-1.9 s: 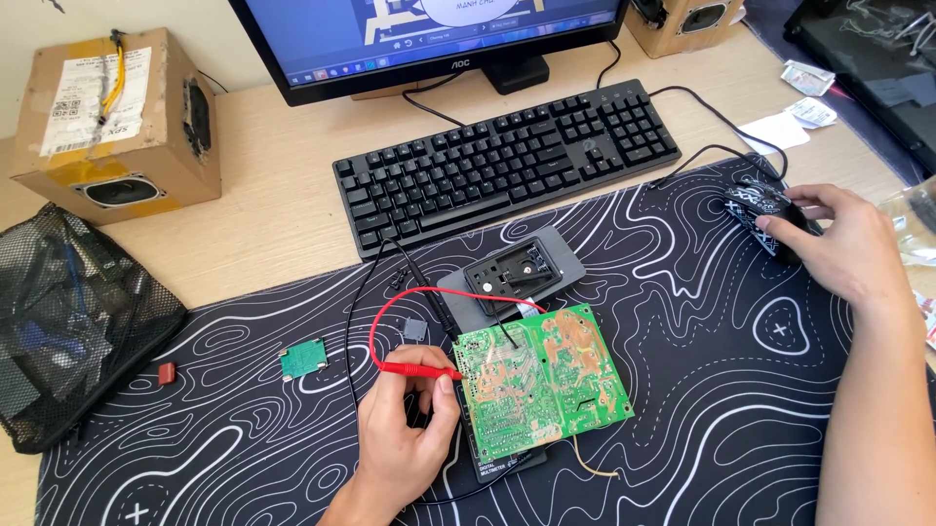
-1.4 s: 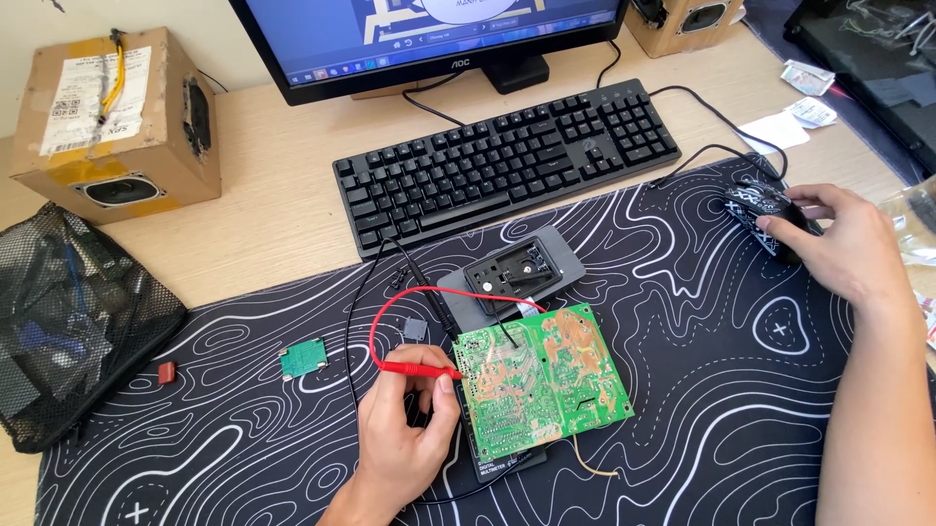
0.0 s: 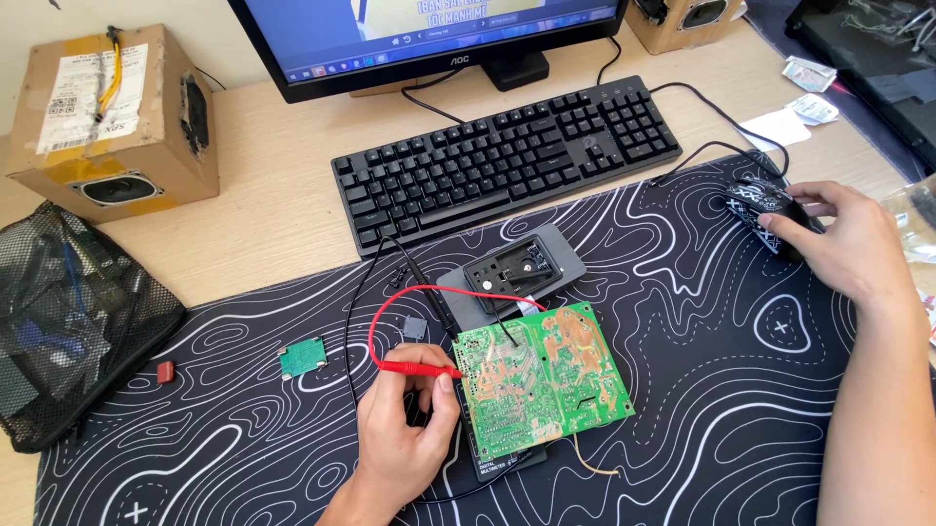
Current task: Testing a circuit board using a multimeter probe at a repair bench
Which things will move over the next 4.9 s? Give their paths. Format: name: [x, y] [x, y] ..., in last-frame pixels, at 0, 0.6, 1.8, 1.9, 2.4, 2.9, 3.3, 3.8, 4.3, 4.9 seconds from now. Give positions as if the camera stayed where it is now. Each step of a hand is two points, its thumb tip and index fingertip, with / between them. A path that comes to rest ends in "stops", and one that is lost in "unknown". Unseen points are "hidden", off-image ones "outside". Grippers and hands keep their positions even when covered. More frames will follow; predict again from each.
red multimeter probe: [420, 370] [420, 370] [420, 370] [420, 370] [420, 370] [421, 369] [440, 362] [497, 384] [557, 344] [588, 347]
left hand: [444, 377]/[443, 368] [445, 377]/[444, 368] [445, 377]/[444, 370] [445, 379]/[444, 370] [445, 377]/[444, 368] [446, 378]/[445, 368] [457, 377]/[464, 361] [480, 388]/[487, 355] [465, 384]/[468, 392] [461, 370]/[456, 397]
right hand: [761, 216]/[789, 198] [761, 216]/[789, 198] [762, 216]/[788, 198] [762, 217]/[788, 198] [762, 216]/[789, 198] [761, 216]/[789, 198] [618, 266]/[613, 237] [491, 401]/[485, 370] [549, 357]/[541, 348] [552, 350]/[552, 352]

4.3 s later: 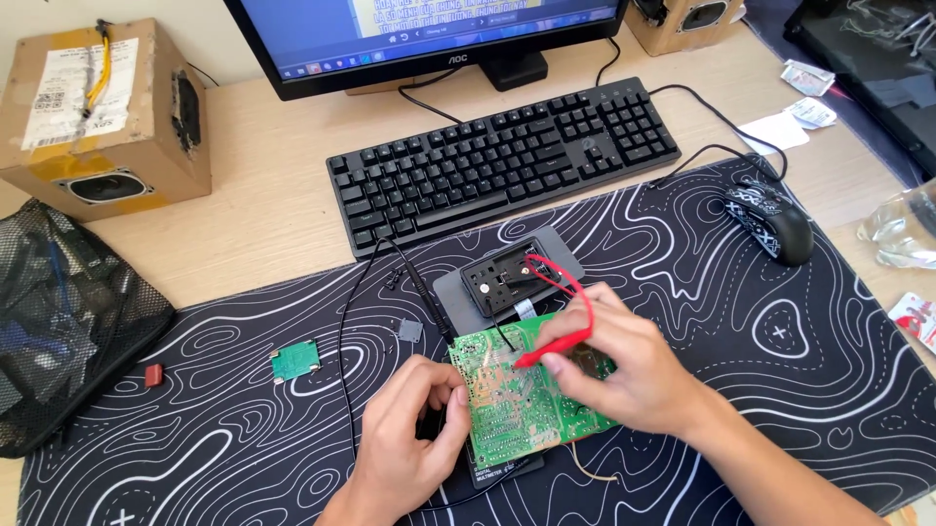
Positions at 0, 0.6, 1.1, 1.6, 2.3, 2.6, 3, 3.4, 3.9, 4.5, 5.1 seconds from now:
red multimeter probe: [553, 349] [584, 352] [596, 324] [578, 359] [564, 392] [558, 404] [556, 389] [563, 378] [565, 376] [571, 366] [576, 367]
left hand: [459, 389]/[462, 397] [455, 374]/[449, 401] [456, 375]/[444, 406] stops
right hand: [544, 362]/[536, 353] [547, 355]/[547, 357] [563, 326]/[566, 334] [538, 367]/[549, 362] [536, 396]/[529, 387] [535, 414]/[519, 404] [539, 398]/[531, 387] [545, 384]/[541, 381] [545, 381]/[544, 381] [550, 372]/[550, 372] [555, 372]/[561, 376]

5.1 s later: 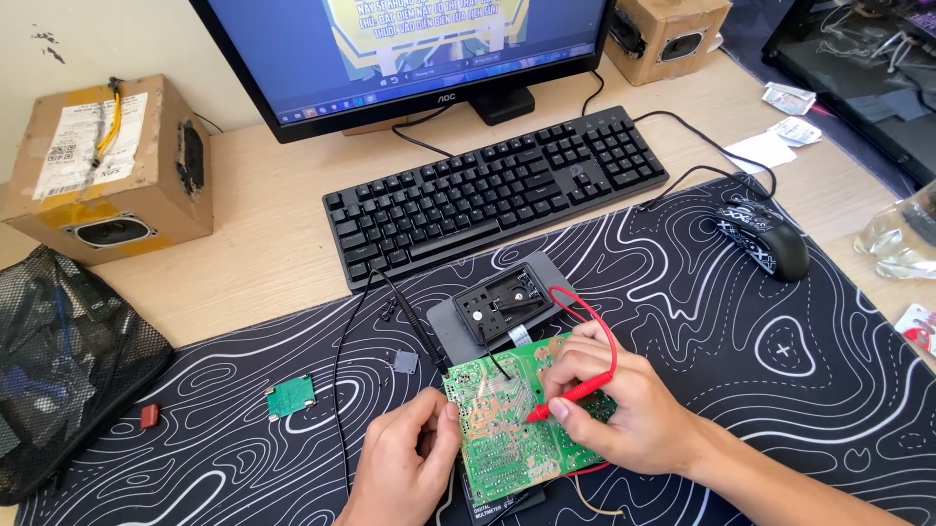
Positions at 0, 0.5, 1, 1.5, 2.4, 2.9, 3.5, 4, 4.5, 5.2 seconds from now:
red multimeter probe: [570, 396] [575, 391] [564, 401] [558, 409] [560, 390] [562, 390] [572, 379] [590, 366] [619, 336] [582, 372]
right hand: [549, 401]/[556, 406] [552, 394]/[565, 404] [543, 407]/[550, 410] [534, 417]/[539, 419] [539, 397]/[541, 400] [541, 394]/[545, 398] [551, 385]/[551, 389] [569, 370]/[573, 379] [594, 343]/[596, 348] [562, 384]/[566, 392]

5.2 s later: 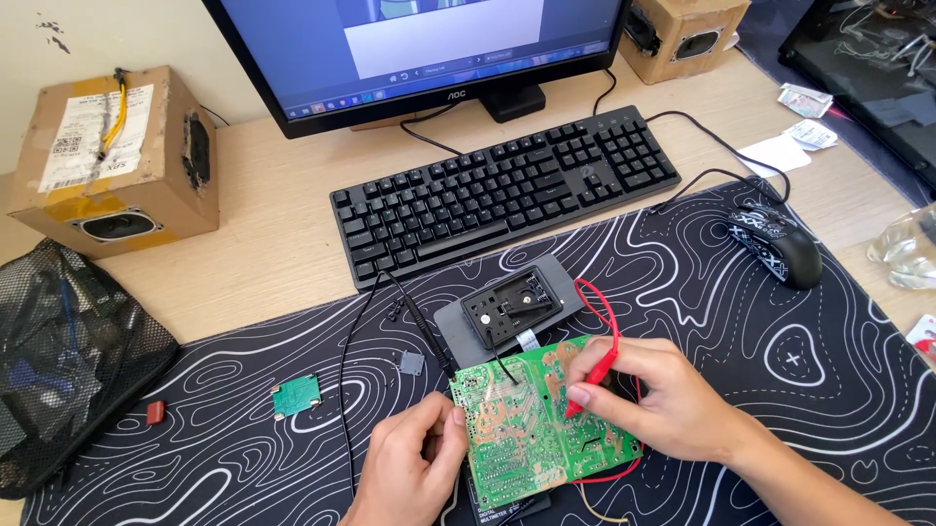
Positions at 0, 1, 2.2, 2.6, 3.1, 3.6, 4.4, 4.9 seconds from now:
red multimeter probe: [592, 380] [554, 423] [557, 458] [572, 450] [589, 412] [582, 397] stops
right hand: [572, 392]/[575, 400] [539, 439]/[526, 421] [557, 469]/[522, 448] [570, 460]/[540, 444] [587, 419]/[562, 409] [576, 406]/[555, 391] [570, 414]/[551, 402] [569, 406]/[546, 396]

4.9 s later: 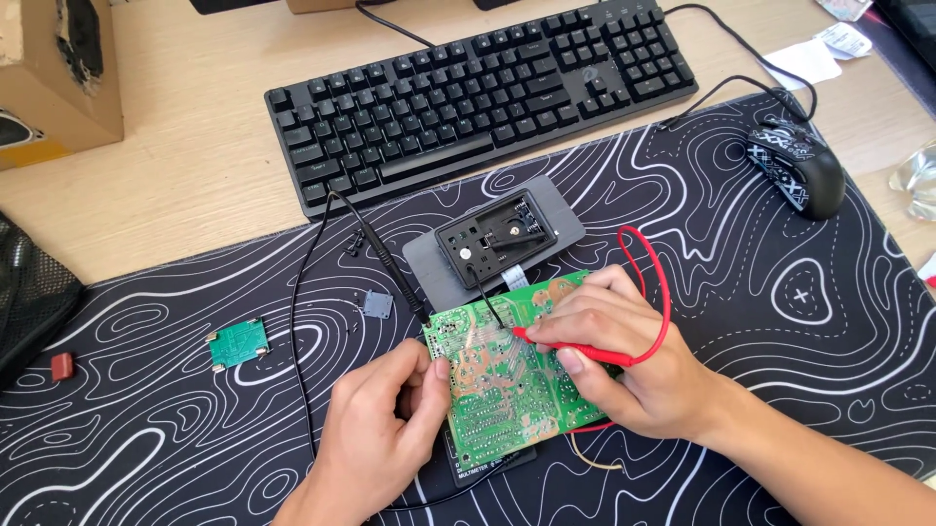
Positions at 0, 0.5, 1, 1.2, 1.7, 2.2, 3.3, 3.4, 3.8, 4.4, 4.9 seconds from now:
red multimeter probe: [575, 348] [575, 343] [561, 333] [560, 305] [526, 298] [522, 289] [522, 295] [522, 295] [530, 293] [532, 308] [537, 311]
grey panel with black plastic housing: [496, 241] [496, 241] [496, 241] [496, 241] [496, 241] [492, 242] [495, 249] [498, 253] [503, 259] stops
right hand: [563, 354]/[535, 342] [569, 351]/[537, 336] [564, 351]/[523, 312] [562, 341]/[514, 304] [532, 322]/[482, 299] [534, 316]/[477, 294] [524, 329]/[479, 298] [523, 335]/[480, 304] [529, 331]/[489, 305] [553, 323]/[495, 320] [544, 326]/[498, 318]

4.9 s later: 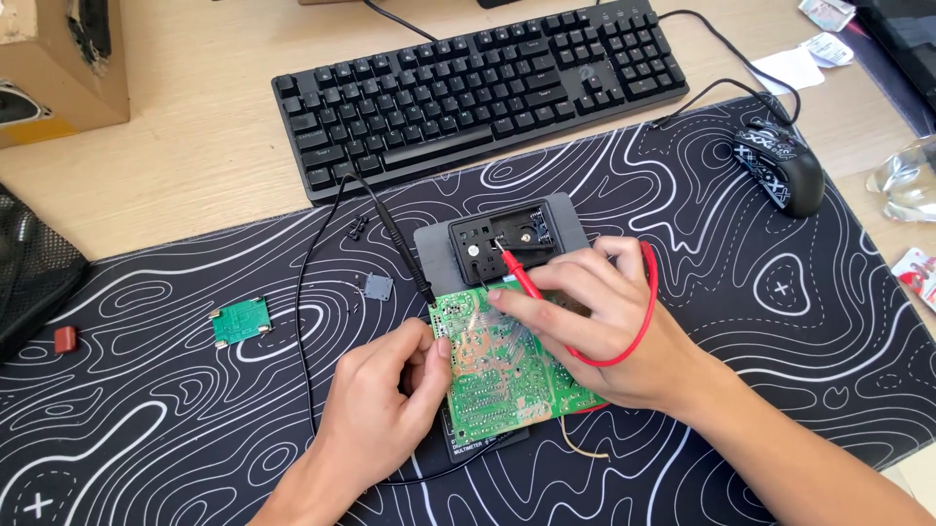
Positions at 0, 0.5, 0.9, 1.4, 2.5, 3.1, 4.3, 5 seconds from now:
red multimeter probe: [534, 292] [583, 321] [570, 325] [560, 347] [562, 355] [564, 346] [568, 348] [575, 337]
right hand: [540, 307]/[497, 298] [566, 317]/[551, 318] [553, 326]/[543, 320] [532, 357]/[536, 339] [551, 340]/[508, 317] [545, 339]/[520, 302] [552, 343]/[526, 308] [555, 331]/[527, 301]

